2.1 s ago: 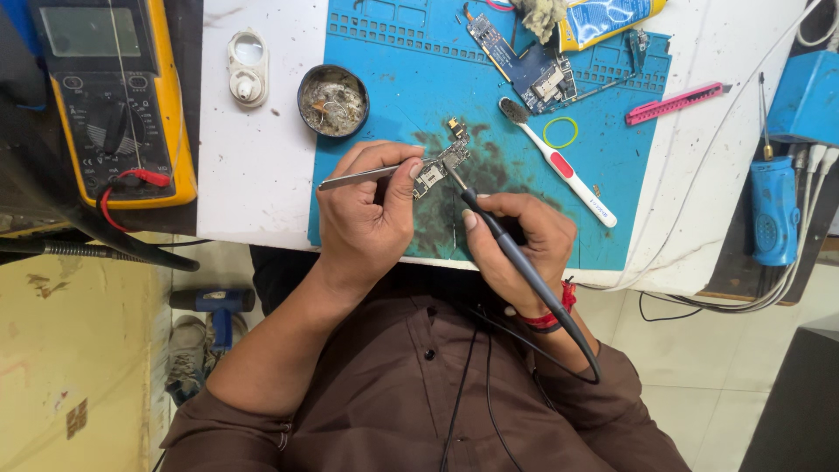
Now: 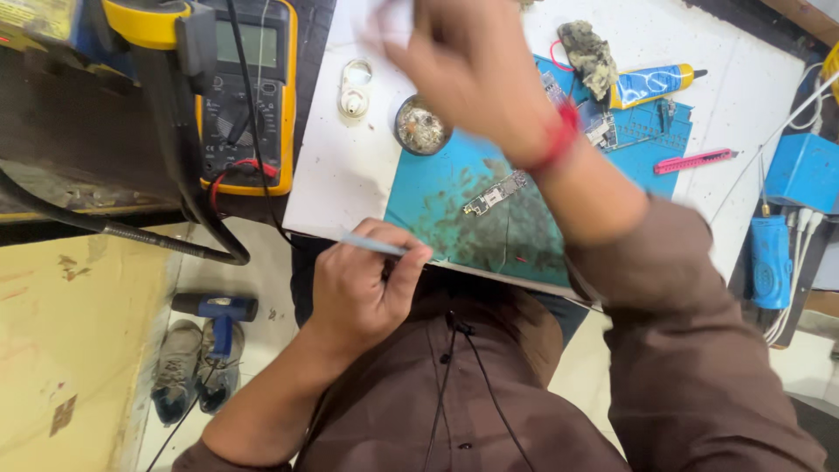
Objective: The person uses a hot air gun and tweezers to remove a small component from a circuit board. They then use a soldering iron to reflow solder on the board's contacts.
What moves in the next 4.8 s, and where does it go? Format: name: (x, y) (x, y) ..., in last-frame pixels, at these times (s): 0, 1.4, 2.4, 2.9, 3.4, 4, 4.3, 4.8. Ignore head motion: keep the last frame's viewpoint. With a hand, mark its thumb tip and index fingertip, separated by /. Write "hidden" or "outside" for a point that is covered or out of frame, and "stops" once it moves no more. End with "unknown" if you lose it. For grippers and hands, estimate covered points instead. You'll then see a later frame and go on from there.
metal tweezers: (387, 248) (583, 279) (562, 238) (560, 235) (555, 239) stops
left hand: (430, 249)/(416, 246) (503, 209)/(514, 211) (491, 217)/(496, 180) stops
right hand: (366, 99)/(422, 100) (550, 269)/(573, 251) (532, 220)/(541, 206) stops

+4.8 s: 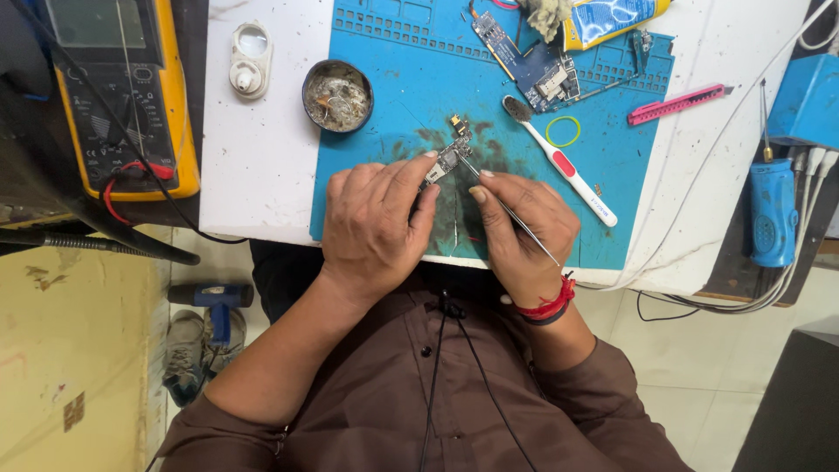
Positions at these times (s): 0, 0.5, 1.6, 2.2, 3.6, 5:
metal tweezers: (510, 211) (507, 212) (505, 213) (523, 216) (492, 226) (492, 230)
right hand: (479, 192)/(489, 177) (479, 193)/(487, 178) (471, 195)/(478, 176) (493, 201)/(500, 182) (478, 217)/(475, 198) (474, 215)/(470, 197)

